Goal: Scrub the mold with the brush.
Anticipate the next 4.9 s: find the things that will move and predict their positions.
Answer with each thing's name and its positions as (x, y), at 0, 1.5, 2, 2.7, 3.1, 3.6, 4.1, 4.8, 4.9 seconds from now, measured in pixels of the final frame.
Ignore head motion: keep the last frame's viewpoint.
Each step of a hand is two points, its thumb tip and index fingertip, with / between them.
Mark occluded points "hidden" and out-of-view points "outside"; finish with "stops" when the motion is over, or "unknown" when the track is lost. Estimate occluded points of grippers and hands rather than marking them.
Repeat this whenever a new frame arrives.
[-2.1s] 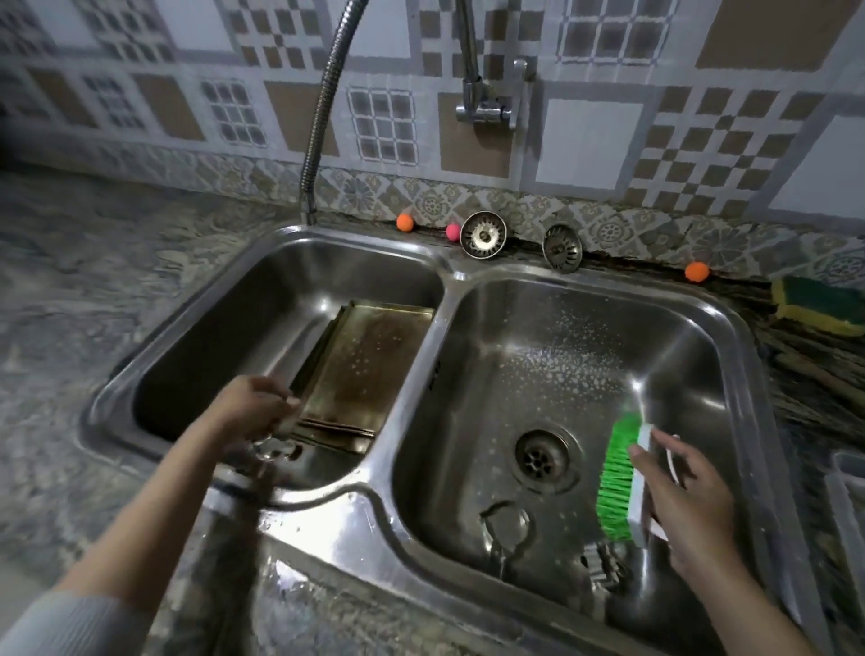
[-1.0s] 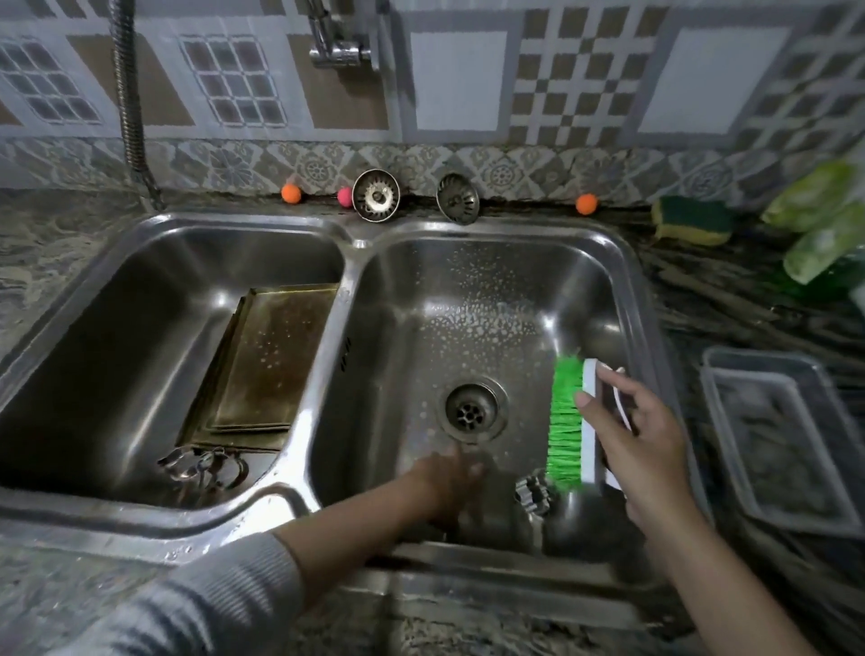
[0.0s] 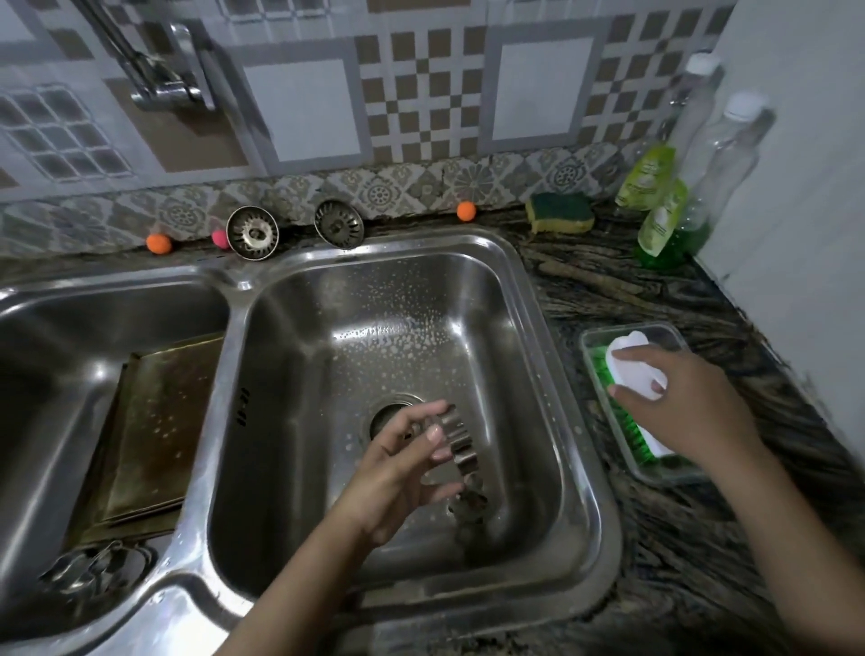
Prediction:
green and white scrub brush: (635, 396) (441, 445) (444, 429) (450, 438) (448, 451) (451, 445) (448, 431) (426, 441) (427, 438)
round metal cookie mold: (453, 440) (411, 437) (407, 451) (402, 441) (397, 447) (389, 441) (398, 440) (382, 425) (387, 428)
left hand: (449, 436)/(453, 412) (411, 424)/(415, 392) (434, 489)/(409, 400) (429, 481)/(396, 372) (425, 493)/(397, 369) (416, 465)/(365, 358) (426, 476)/(385, 359) (388, 412)/(393, 388) (395, 418)/(403, 392)
right hand: (606, 388)/(607, 352) (426, 412)/(431, 384) (429, 407)/(425, 376) (433, 416)/(432, 383) (434, 434)/(429, 401) (440, 412)/(441, 386) (435, 415)/(427, 378) (426, 422)/(424, 386) (416, 420)/(419, 386)

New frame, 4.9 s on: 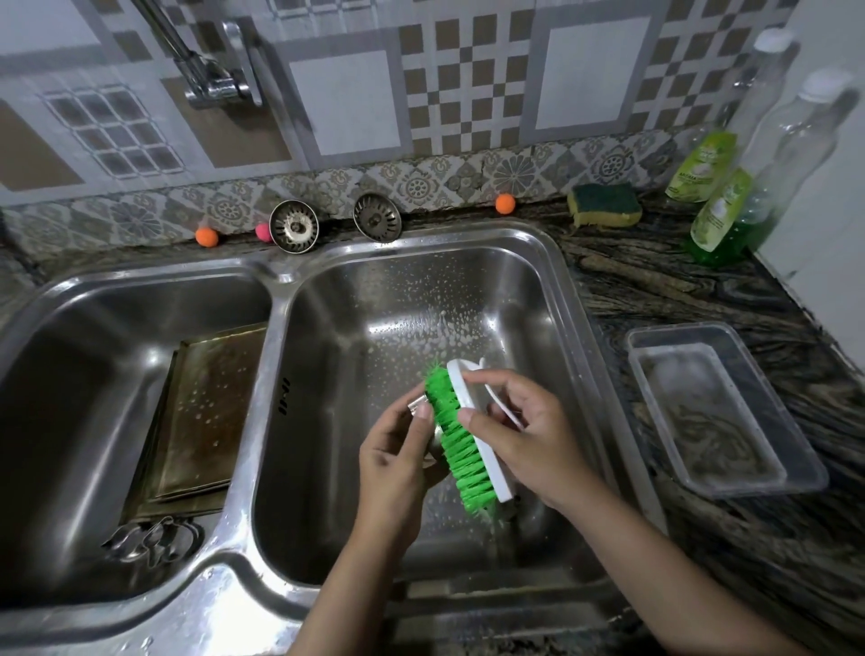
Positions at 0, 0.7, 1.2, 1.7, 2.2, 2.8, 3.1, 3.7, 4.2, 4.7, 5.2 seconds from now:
green and white scrub brush: (466, 436) (479, 417) (480, 436) (483, 436) (555, 407) (647, 408) (730, 385) (716, 374) (545, 427) (482, 435) (485, 416)
round metal cookie mold: (426, 423) (445, 478) (123, 491) (141, 543) hidden hidden hidden hidden hidden hidden hidden
flower-shaped metal cookie mold: hidden (499, 499) (499, 499) (499, 499) (499, 499) (506, 467) (516, 429) (519, 421) (506, 420) (450, 432) (447, 432)
left hand: (435, 413)/(442, 388) (446, 444)/(461, 428) (135, 465)/(134, 456) (160, 483)/(143, 502) (482, 474)/(467, 435) (520, 476)/(512, 438) (532, 445)/(522, 407) (539, 445)/(523, 397) (512, 435)/(517, 398) (453, 429)/(465, 418) (467, 461)/(458, 418)
right hand: (456, 416)/(459, 382) (473, 388)/(479, 366) (470, 412)/(474, 384) (472, 414)/(474, 386) (546, 379)/(557, 342) (644, 382)/(658, 340) (708, 363)/(718, 327) (699, 356)/(713, 317) (540, 395)/(543, 362) (476, 397)/(479, 372) (479, 388)/(481, 361)

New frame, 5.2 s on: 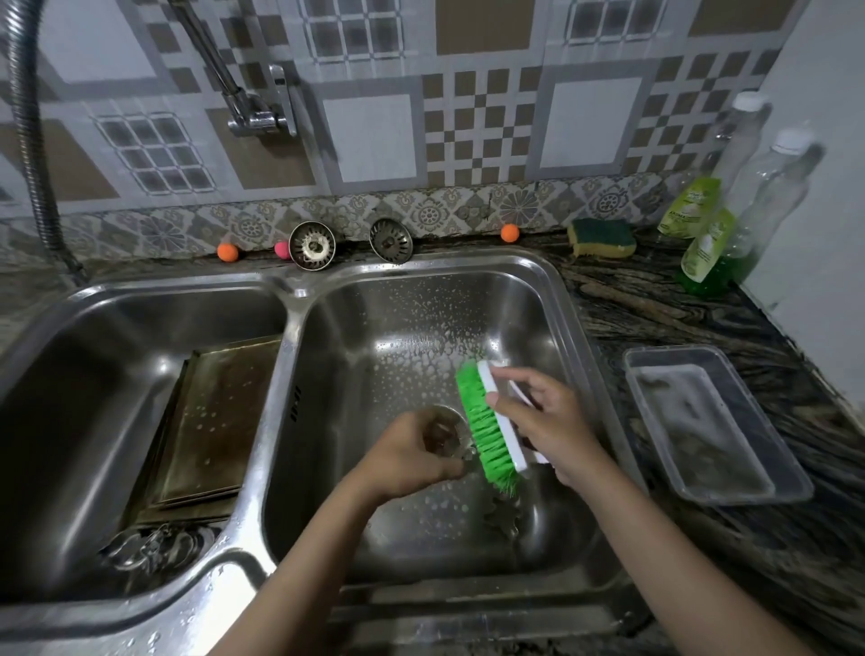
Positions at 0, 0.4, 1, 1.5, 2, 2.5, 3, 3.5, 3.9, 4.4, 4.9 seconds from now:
green and white scrub brush: (492, 425) (482, 441) (484, 438) (466, 408) (487, 433) (524, 432) (593, 404) (732, 390) (697, 418) (705, 395) (563, 421)
flower-shaped metal cookie mold: (454, 441) (448, 426) (439, 465) (397, 433) (144, 542) hidden hidden hidden hidden hidden hidden
gingerbread man metal cookie mold: (503, 515) (503, 515) (503, 515) (503, 515) (503, 515) (503, 515) (513, 508) (516, 496) (533, 436) (530, 421) (520, 406)
left hand: (473, 467)/(465, 427) (454, 423)/(452, 411) (441, 442)/(450, 438) (399, 419)/(409, 412) (161, 515)/(148, 524) (183, 433)/(157, 427) (518, 521)/(512, 476) (523, 502)/(518, 497) (542, 449)/(548, 421) (551, 416)/(543, 397) (528, 404)/(535, 386)
right hand: (486, 398)/(488, 372) (484, 410)/(487, 384) (486, 406)/(493, 387) (467, 376)/(475, 358) (482, 405)/(486, 388) (518, 401)/(521, 383) (589, 376)/(599, 344) (729, 359)/(745, 328) (672, 402)/(670, 376) (685, 382)/(685, 352) (559, 393)/(565, 365)

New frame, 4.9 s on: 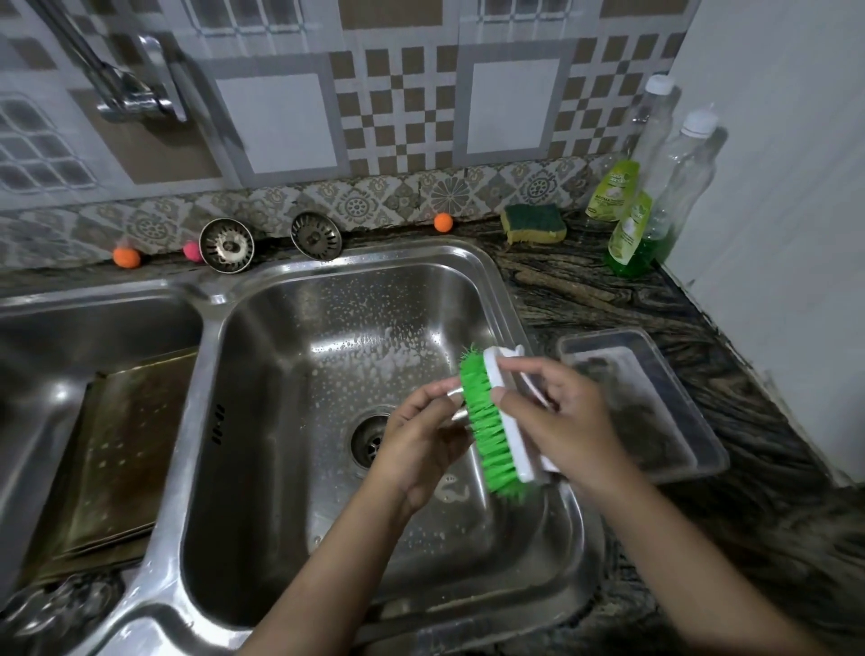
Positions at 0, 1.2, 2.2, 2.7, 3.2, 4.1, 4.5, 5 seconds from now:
green and white scrub brush: (497, 421) (428, 421) (420, 455) (416, 460) (364, 464) (238, 563) (316, 587) (676, 610)
gingerbread man metal cookie mold: (458, 406) (393, 439) (386, 449) (389, 473) (155, 533) hidden hidden hidden
left hand: (464, 404)/(471, 384) (405, 449)/(395, 409) (381, 429)/(395, 413) (396, 446)/(416, 436) (149, 512)/(163, 497) (93, 551)/(81, 560) (213, 534)/(180, 463) (232, 548)/(184, 475)
right hand: (492, 392)/(496, 363) (418, 399)/(412, 374) (409, 421)/(409, 396) (406, 422)/(408, 396) (357, 432)/(364, 406) (235, 522)/(239, 496) (314, 550)/(321, 524) (637, 580)/(649, 533)

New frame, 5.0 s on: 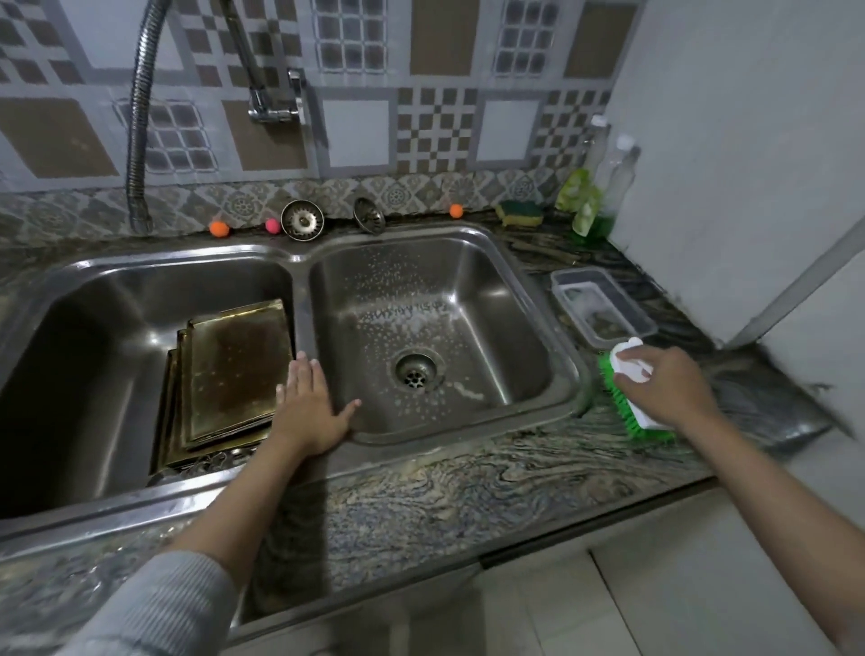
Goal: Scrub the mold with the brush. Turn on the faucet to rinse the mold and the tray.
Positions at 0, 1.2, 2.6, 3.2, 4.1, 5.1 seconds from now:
gingerbread man metal cookie mold: hidden hidden hidden hidden (207, 421) (179, 304)
flexible metal faucet spout: (139, 108) (134, 52) (122, 65) (101, 87) stops
left hand: (357, 397)/(312, 358) (147, 153)/(133, 94) (130, 169)/(118, 127) (193, 422)/(211, 390) (199, 410)/(208, 395) (175, 299)/(177, 303)
right hand: (614, 379)/(617, 359) (285, 142)/(291, 112) (247, 222)/(247, 192) (224, 481)/(227, 454) (210, 472)/(207, 472) (183, 300)/(185, 292)

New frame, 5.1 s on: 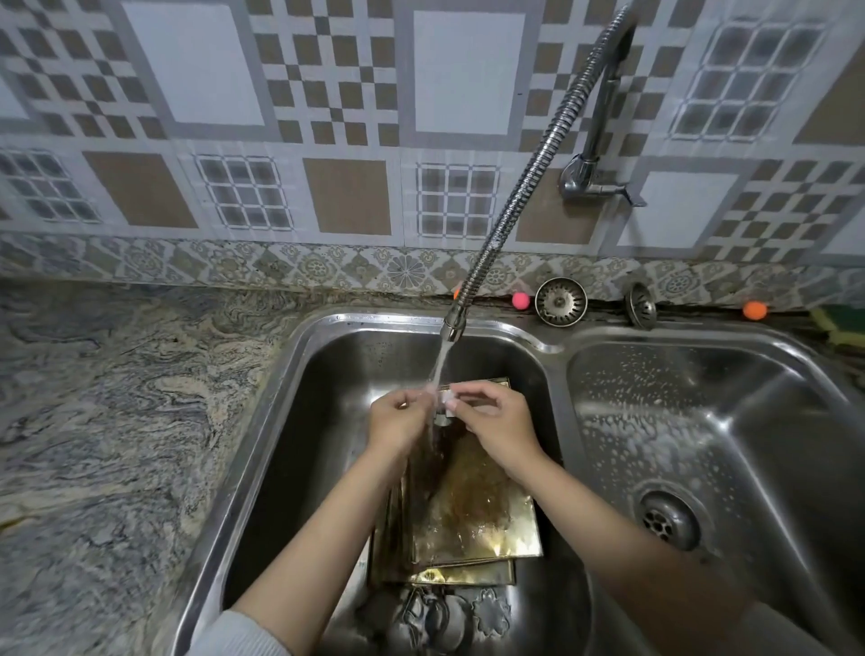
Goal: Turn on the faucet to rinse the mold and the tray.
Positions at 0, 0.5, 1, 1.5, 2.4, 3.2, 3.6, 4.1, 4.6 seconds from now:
round metal cookie mold: (449, 621) (449, 621) (449, 621) (449, 621) (449, 621) (449, 621) (449, 621) (439, 591) (450, 471)
gingerbread man metal cookie mold: (441, 404) (425, 406) (442, 402) (423, 395) (439, 385) (622, 446) (656, 624) (646, 619) (646, 619)
left hand: (436, 396)/(439, 402) (414, 391)/(417, 389) (431, 374)/(435, 377) (411, 367)/(414, 370) (426, 355)/(439, 363) (453, 447)/(460, 444) (439, 618)/(442, 589) (425, 573)/(434, 559) (429, 459)/(439, 460)
right hand: (447, 402)/(449, 390) (430, 393)/(433, 382) (453, 386)/(451, 372) (435, 387)/(434, 372) (450, 382)/(447, 364) (626, 435)/(626, 420) (666, 605)/(657, 593) (647, 520)/(646, 498) (463, 486)/(449, 444)

